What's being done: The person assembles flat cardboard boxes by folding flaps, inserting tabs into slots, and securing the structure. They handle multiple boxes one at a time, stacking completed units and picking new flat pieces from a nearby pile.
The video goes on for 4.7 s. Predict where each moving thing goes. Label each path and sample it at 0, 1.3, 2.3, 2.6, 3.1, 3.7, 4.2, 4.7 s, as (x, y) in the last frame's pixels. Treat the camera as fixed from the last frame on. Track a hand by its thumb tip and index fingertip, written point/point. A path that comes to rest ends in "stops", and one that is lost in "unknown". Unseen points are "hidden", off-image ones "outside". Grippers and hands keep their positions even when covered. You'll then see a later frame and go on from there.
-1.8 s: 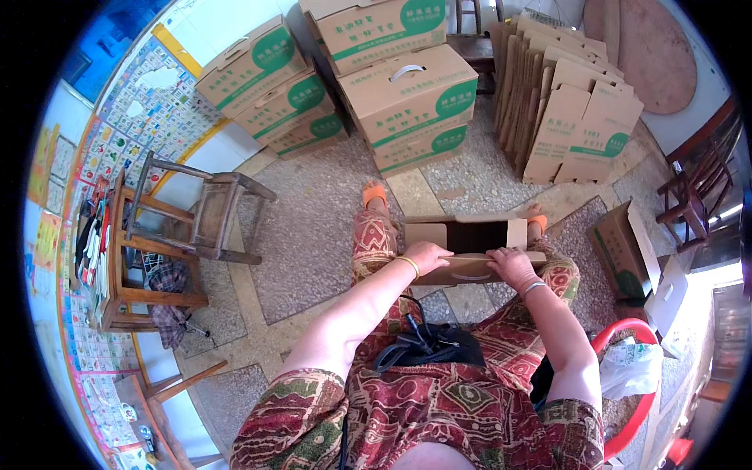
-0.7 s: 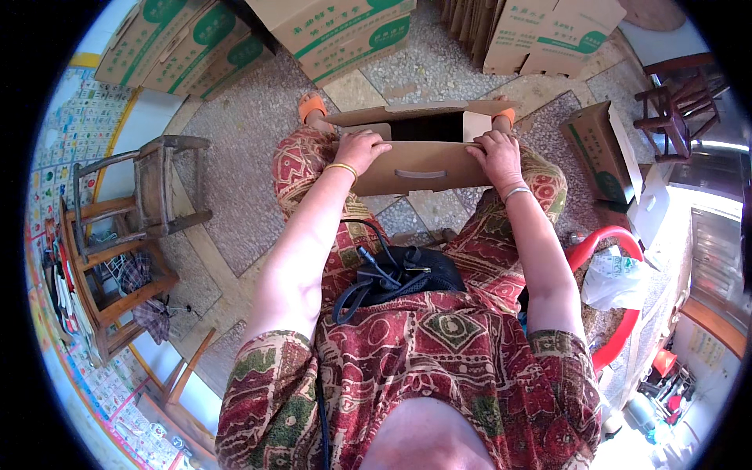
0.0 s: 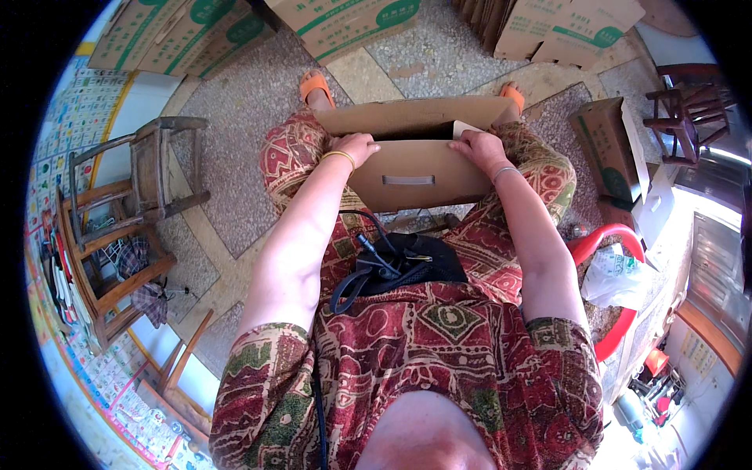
brown cardboard box with plastic handle: (414, 159) (410, 172) (406, 171) (407, 170) (411, 165) (411, 173) stops
left hand: (377, 148)/(369, 147) (377, 148)/(369, 149) (376, 153)/(367, 140) (375, 165)/(366, 137) (389, 123)/(388, 111) (383, 172)/(395, 157) (404, 189)/(405, 156) (421, 187)/(414, 151)
right hand: (451, 145)/(464, 144) (445, 154)/(457, 143) (420, 210)/(415, 172) (421, 209)/(416, 173) (423, 203)/(416, 167) (420, 206)/(418, 166) (420, 197)/(421, 171) (419, 194)/(422, 181)

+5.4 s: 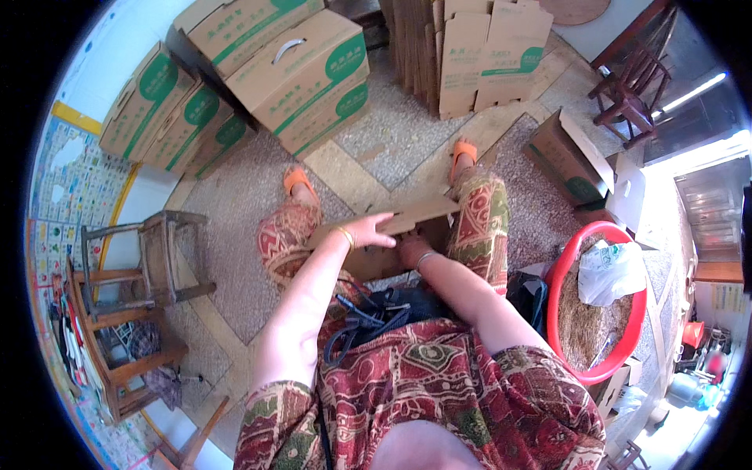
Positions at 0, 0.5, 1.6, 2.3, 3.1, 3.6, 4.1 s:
brown cardboard box with plastic handle: (385, 240) (386, 242) (390, 239) (393, 230) (397, 238) (389, 214) (385, 210)
left hand: (393, 246)/(392, 214) (372, 235)/(374, 217) (376, 229)/(375, 215) (373, 216)/(372, 202) (377, 225)/(374, 211) (369, 193)/(361, 188) (356, 190)/(348, 186)
right hand: (402, 264)/(395, 244) (405, 262)/(392, 232) (407, 229)/(408, 223) (522, 180)/(529, 163) (401, 277)/(402, 274) (407, 233)/(408, 232) (390, 251)/(378, 235)

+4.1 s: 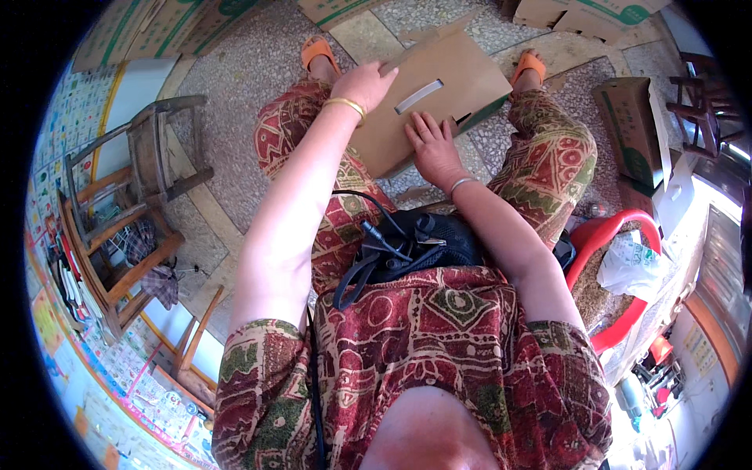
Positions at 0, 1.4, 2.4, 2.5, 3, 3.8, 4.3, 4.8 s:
brown cardboard box with plastic handle: (425, 101) (430, 120) (425, 105) (427, 109) (432, 121) (429, 138) (435, 142) (433, 131)
left hand: (395, 72)/(384, 65) (442, 176)/(431, 143) (384, 87)/(364, 87) (386, 91)/(365, 90) (386, 88)/(371, 92) (395, 102)/(384, 98) (353, 83)/(346, 77) (362, 136)/(353, 123)
right hand: (421, 148)/(410, 127) (423, 170)/(423, 147) (427, 144)/(422, 128) (426, 135)/(420, 117) (414, 115)/(420, 105) (416, 132)/(415, 121) (414, 127)/(409, 114) (413, 116)/(409, 106)

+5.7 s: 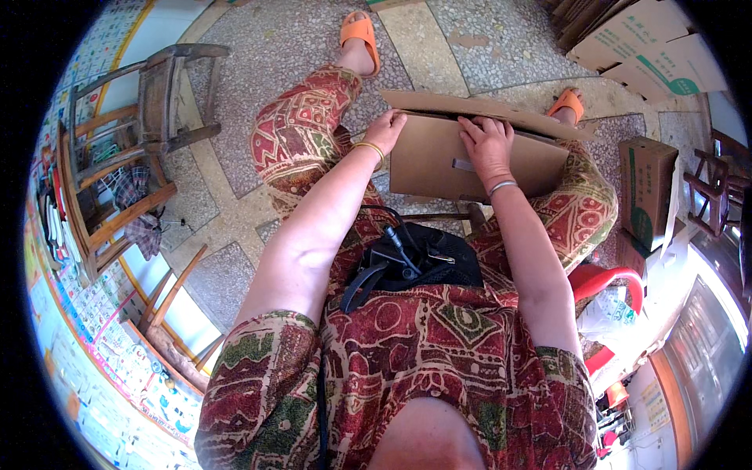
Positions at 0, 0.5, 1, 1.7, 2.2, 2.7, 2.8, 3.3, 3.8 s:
brown cardboard box with plastic handle: (472, 150) (475, 155) (476, 159) (477, 166) (478, 166) (481, 160) (480, 159) (479, 163) (476, 172)
right hand: (464, 133)/(463, 119) (469, 169)/(480, 138) (479, 161)/(490, 136) (502, 141)/(513, 147) (504, 151)/(512, 147) (507, 143)/(513, 139) (506, 143)/(512, 138) (518, 167)/(534, 148) (558, 168)/(557, 165)

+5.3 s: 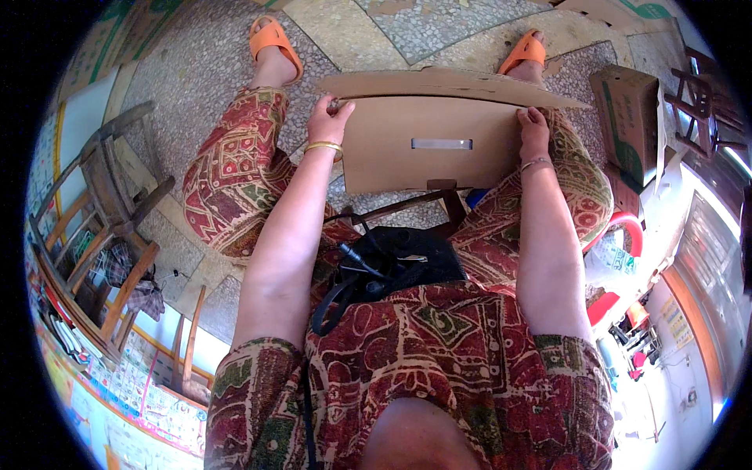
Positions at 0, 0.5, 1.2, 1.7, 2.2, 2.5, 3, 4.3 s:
brown cardboard box with plastic handle: (435, 135) (429, 128) (404, 108) (402, 102) (400, 86) stops
left hand: (353, 105)/(335, 97) (344, 94)/(341, 92) (319, 81)/(301, 74) (318, 80)/(294, 74) (321, 81)/(314, 70) (368, 110)/(361, 93) (376, 156)/(376, 118) (374, 154)/(378, 113)
right hand: (517, 106)/(524, 104) (512, 102)/(518, 96) (482, 93)/(489, 83) (478, 85)/(482, 80) (464, 84)/(474, 74) (419, 126)/(421, 112) (410, 138)/(409, 128) (410, 128)/(412, 123)

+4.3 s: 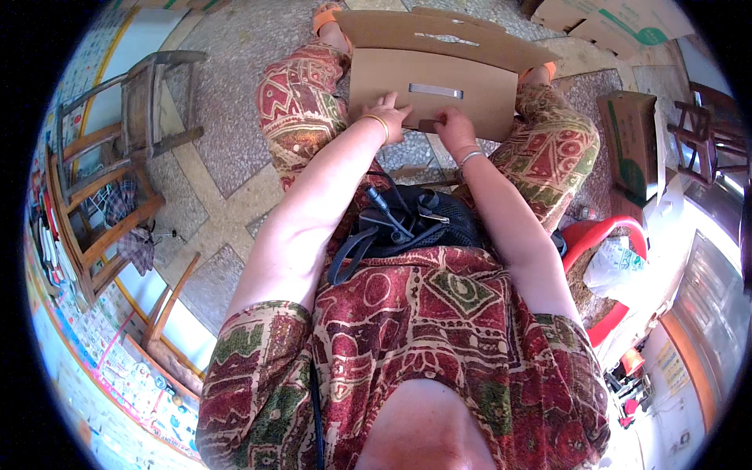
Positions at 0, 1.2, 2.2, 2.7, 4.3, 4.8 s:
brown cardboard box with plastic handle: (435, 85) (435, 64) (439, 58) (438, 56) (437, 59) (439, 62)
left hand: (400, 140)/(409, 106) (387, 95)/(408, 57) (393, 89)/(403, 58) (395, 83)/(402, 53) unknown
right hand: (436, 124)/(438, 121) (439, 113)/(444, 88) (467, 92)/(468, 82) (456, 97)/(462, 85) (458, 113)/(461, 91) (444, 109)/(445, 83)

